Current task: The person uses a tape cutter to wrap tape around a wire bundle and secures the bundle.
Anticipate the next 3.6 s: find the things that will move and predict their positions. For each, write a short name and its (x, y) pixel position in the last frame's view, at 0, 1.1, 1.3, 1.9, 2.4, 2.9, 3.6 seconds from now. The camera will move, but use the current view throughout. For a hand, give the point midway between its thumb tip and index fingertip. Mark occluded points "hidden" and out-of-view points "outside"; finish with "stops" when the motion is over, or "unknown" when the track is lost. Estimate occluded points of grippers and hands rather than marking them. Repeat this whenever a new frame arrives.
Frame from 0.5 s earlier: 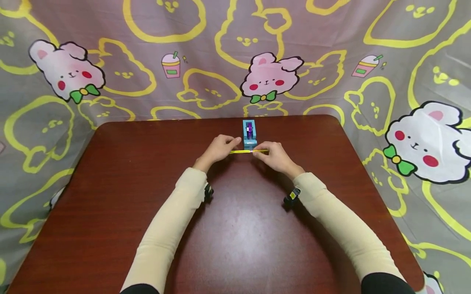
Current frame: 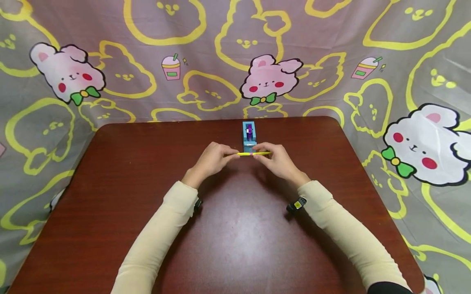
yellow wire bundle: (249, 154) (247, 155) (248, 157) (249, 165) (249, 163) (248, 160) (244, 159)
left hand: (239, 155) (241, 156) (241, 158) (239, 164) (235, 163) (228, 161) (223, 160)
right hand: (253, 154) (251, 158) (250, 161) (252, 173) (259, 165) (263, 160) (261, 157)

